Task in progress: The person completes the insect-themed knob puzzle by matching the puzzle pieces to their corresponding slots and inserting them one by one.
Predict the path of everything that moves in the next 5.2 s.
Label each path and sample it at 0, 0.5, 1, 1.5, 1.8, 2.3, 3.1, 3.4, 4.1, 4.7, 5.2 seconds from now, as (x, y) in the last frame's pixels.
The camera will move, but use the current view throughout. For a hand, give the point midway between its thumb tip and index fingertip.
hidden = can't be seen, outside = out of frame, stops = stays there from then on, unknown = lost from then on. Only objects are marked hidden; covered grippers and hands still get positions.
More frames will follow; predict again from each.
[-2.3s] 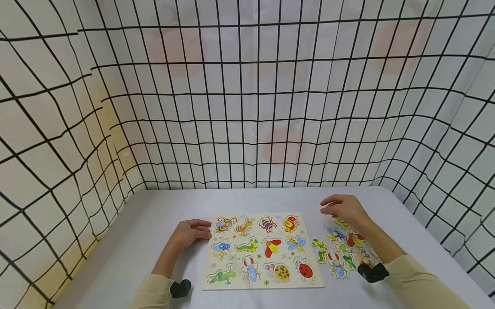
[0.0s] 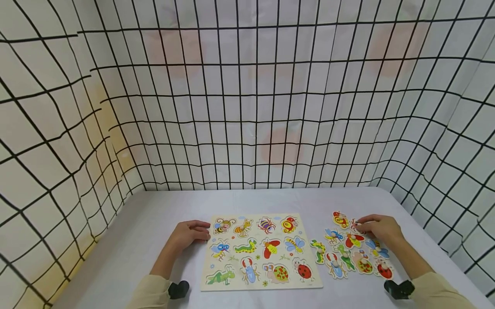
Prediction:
striped spider puzzle piece: (359, 227) (358, 227) (358, 227) (358, 225) (355, 222) (346, 219) (325, 221) (318, 222) (305, 222) (297, 223) (289, 225)
right hand: (362, 223) (361, 224) (362, 224) (362, 222) (358, 219) (348, 216) (329, 219) (321, 220) (308, 221) (300, 222) (294, 223)

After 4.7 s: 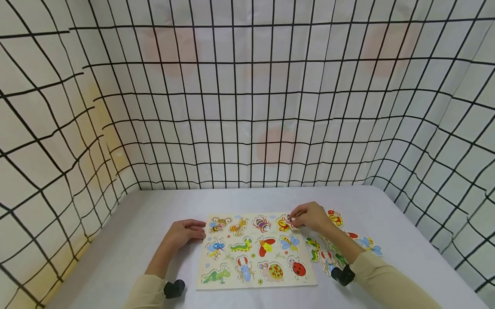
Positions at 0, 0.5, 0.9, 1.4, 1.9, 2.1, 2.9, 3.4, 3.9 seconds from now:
striped spider puzzle piece: (292, 221) (285, 223) (277, 223) (269, 224) (263, 225) stops
right hand: (295, 220) (289, 221) (282, 222) (273, 221) (267, 222) stops

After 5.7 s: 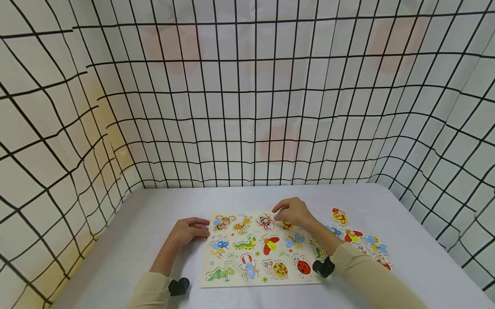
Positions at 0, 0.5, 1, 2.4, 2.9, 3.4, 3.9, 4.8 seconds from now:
right hand: (277, 214) (290, 211) (304, 209) (337, 201) (341, 204) (342, 209) (342, 213) (341, 213)

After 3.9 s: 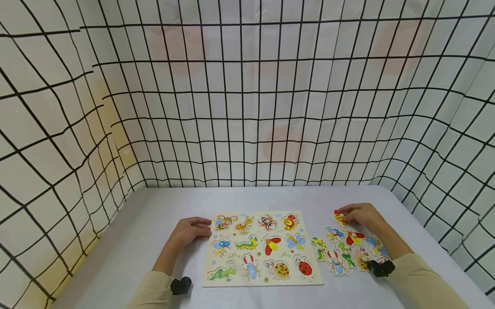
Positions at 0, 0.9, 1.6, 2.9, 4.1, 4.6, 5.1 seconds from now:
yellow and red bug puzzle piece: (341, 217) (341, 217) (341, 217) (333, 213) (314, 216) (306, 218) (298, 219)
right hand: (343, 215) (343, 215) (343, 215) (336, 211) (316, 213) (310, 214) (302, 215)

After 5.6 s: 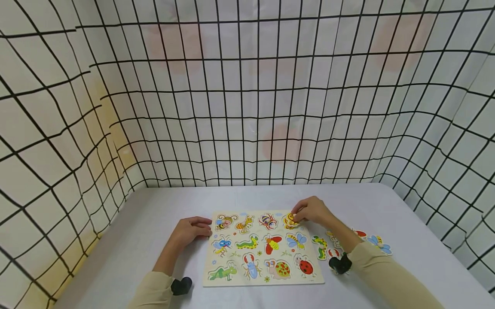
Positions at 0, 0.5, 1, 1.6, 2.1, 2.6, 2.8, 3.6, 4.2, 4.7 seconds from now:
right hand: (297, 216) (294, 218) (293, 219) (293, 219) (293, 219) (293, 220) (293, 220) (302, 218) (315, 217) (322, 219)

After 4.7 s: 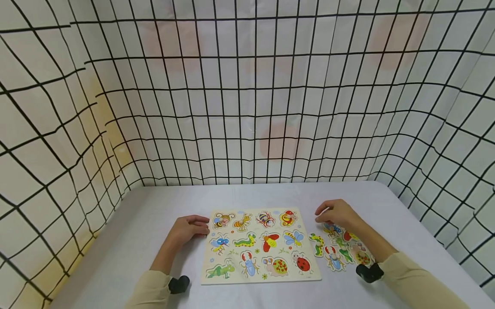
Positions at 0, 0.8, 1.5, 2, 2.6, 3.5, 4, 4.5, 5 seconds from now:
blue fly puzzle piece: (333, 230) (333, 230) (331, 229) (331, 230) (331, 229) (325, 226) (319, 224) (314, 223) (307, 224)
right hand: (319, 217) (331, 224) (333, 227) (333, 229) (333, 229) (328, 224) (321, 222) (316, 221) (310, 220)

